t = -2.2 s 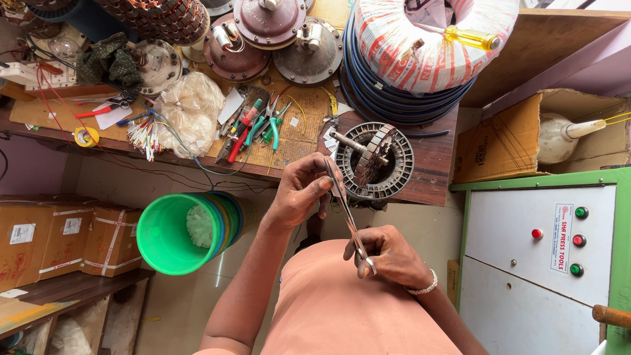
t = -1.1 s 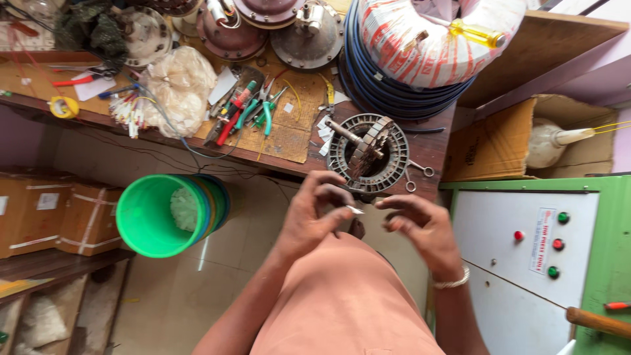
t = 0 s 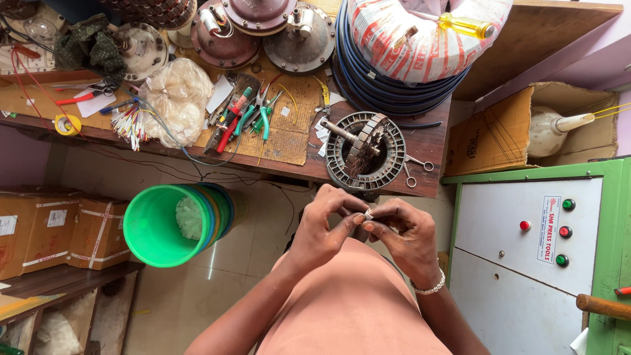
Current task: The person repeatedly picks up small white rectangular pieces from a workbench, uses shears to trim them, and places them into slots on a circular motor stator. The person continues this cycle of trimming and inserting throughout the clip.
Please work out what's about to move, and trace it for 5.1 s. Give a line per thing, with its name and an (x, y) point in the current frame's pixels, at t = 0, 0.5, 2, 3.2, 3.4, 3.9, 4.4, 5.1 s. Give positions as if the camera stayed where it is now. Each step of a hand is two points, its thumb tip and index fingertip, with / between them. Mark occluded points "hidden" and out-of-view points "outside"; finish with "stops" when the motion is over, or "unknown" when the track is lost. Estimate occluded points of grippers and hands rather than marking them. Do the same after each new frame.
small white insulation piece: hidden hidden hidden hidden hidden hidden (332, 133) (331, 171)
left hand: (362, 218)/(362, 207) (358, 207)/(352, 205) (364, 214)/(356, 210) (360, 169)/(358, 130) (360, 165)/(357, 131) (312, 148)/(315, 139) (328, 145)/(332, 132) (325, 170)/(324, 149)
right hand: (367, 224)/(370, 215) (364, 207)/(369, 198) (369, 214)/(371, 210) (371, 143)/(375, 137) (379, 143)/(382, 138) (429, 194)/(430, 190) (433, 205)/(431, 203) (351, 182)/(344, 172)

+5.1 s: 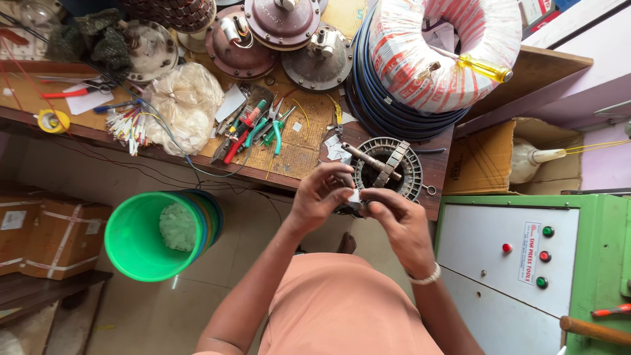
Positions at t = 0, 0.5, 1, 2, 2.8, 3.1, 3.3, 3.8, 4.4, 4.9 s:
metal shears: (427, 189) (427, 189) (427, 189) (442, 208) (400, 227) (391, 224) (384, 223) (378, 226) (384, 224) (467, 204)
small white insulation piece: (354, 195) (359, 200) (370, 208) (384, 195) (381, 192) (377, 192) (373, 194) (370, 200) (372, 195) (404, 226)
left hand: (348, 193)/(348, 173) (360, 205)/(355, 199) (376, 209)/(379, 205) (381, 193)/(378, 187) (382, 195)/(382, 187) (379, 193)/(379, 185) (376, 195)/(376, 188) (367, 194)/(373, 190) (365, 185)/(369, 181) (401, 229)/(415, 195)
right hand: (374, 207)/(366, 196) (363, 208)/(362, 204) (412, 208)/(417, 207) (416, 239)/(403, 229) (412, 291)/(373, 260) (397, 287)/(370, 258) (386, 284)/(371, 263) (385, 286)/(375, 269) (386, 269)/(387, 264) (409, 231)/(407, 214)

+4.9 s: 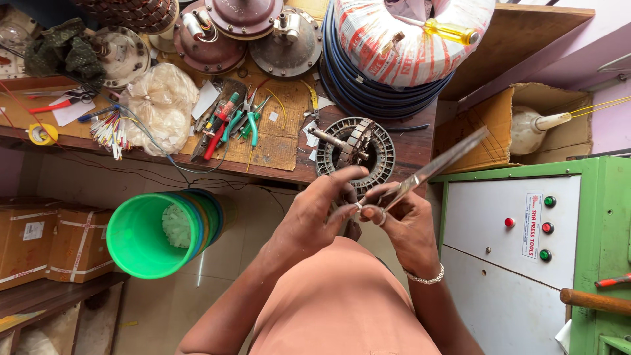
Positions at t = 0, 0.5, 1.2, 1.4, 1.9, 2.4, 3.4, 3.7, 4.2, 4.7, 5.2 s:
metal shears: (419, 177) (412, 195) (341, 205) (339, 204) (333, 202) (328, 199) (381, 227) (403, 178) (402, 172) stops
small white insulation piece: (359, 205) (347, 194) (332, 178) (329, 173) (319, 169) (314, 168) (304, 166) (287, 172) (350, 204) (363, 215) (362, 204)
left hand: (353, 209)/(362, 173) (357, 206)/(360, 199) (331, 175)/(341, 161) (328, 172)/(337, 164) (319, 168)/(326, 158) (313, 168)/(322, 161) (295, 160)/(305, 158) (287, 175)/(285, 153) (343, 207)/(339, 190) (358, 217)/(358, 207) (356, 205)/(355, 202)
right hand: (366, 210)/(367, 193) (355, 208)/(365, 199) (360, 273)/(322, 246) (352, 267)/(323, 237) (337, 262)/(319, 235) (333, 260)/(322, 244) (378, 217)/(375, 215) (396, 195)/(418, 186) (379, 212)/(377, 198) (365, 221)/(367, 216) (366, 205)/(371, 197)

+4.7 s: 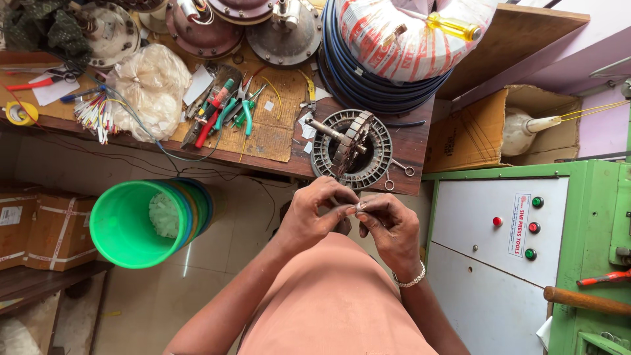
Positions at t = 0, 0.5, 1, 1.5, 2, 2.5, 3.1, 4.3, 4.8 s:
small white insulation piece: (358, 207) (357, 196) (356, 200) (351, 209) (350, 192) hidden hidden hidden hidden
left hand: (352, 209)/(353, 199) (351, 197)/(350, 194) (354, 210)/(352, 195) (350, 213)/(338, 213) (339, 185)/(339, 193) (341, 161)/(338, 133) (343, 159)/(337, 123) (306, 151)/(306, 139) (311, 149)/(313, 136)
right hand: (360, 214)/(362, 208) (361, 198)/(366, 190) (358, 202)/(360, 200) (357, 229)/(360, 215) (354, 193)/(357, 191) (354, 141)/(359, 139) (353, 141)/(357, 134) (457, 238)/(467, 232) (478, 215)/(481, 214)

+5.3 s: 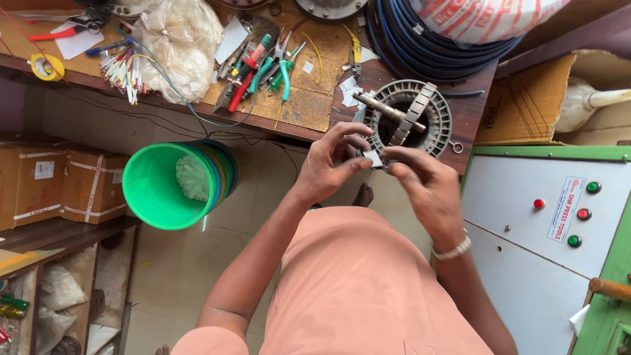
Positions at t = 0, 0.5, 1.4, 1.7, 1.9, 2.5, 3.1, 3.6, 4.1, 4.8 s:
metal shears: (454, 146) (454, 146) (434, 158) (450, 217) (438, 211) (411, 184) (397, 182) (388, 184) (383, 185) (501, 171)
small white insulation piece: (373, 159) (387, 170) (408, 189) (422, 167) (426, 170) (395, 148) (385, 147) (378, 157) (376, 160) (377, 153)
left hand: (366, 166)/(364, 139) (386, 173)/(389, 167) (405, 185)/(406, 182) (423, 167)/(422, 131) (426, 170)/(424, 127) (396, 146)/(402, 135) (386, 146)/(391, 139) (377, 149)/(384, 146) (374, 151)/(382, 148) (375, 152)/(390, 139)
right hand: (398, 169)/(392, 156) (388, 181)/(395, 175) (429, 178)/(441, 158) (453, 261)/(400, 220) (447, 280)/(381, 233) (413, 256)/(370, 218) (386, 252)/(371, 224) (385, 255)/(373, 230) (381, 251)/(373, 229) (459, 216)/(427, 185)

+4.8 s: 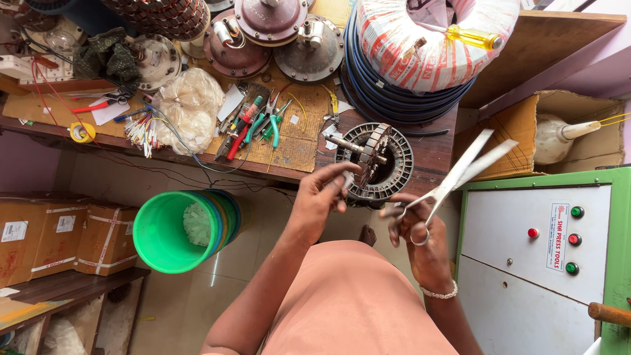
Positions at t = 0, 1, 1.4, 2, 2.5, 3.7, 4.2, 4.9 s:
metal shears: (446, 187) (414, 192) (356, 213) (353, 207) (348, 204) (342, 209) (437, 162) (411, 179)
small white insulation piece: (347, 179) (362, 196) (344, 176) (341, 169) (336, 171) (327, 182) (299, 161) (361, 200)
left hand: (345, 178)/(357, 167) (367, 199)/(363, 201) (343, 177)/(329, 126) (340, 167)/(348, 161) (335, 168)/(342, 163) (322, 173)/(328, 171) (291, 158)/(294, 150) (354, 203)/(348, 182)
right hand: (416, 229)/(393, 205) (366, 216)/(372, 201) (366, 276)/(326, 244) (354, 266)/(333, 235) (346, 260)/(334, 235) (350, 268)/(347, 250) (410, 185)/(415, 179) (378, 209)/(378, 191)

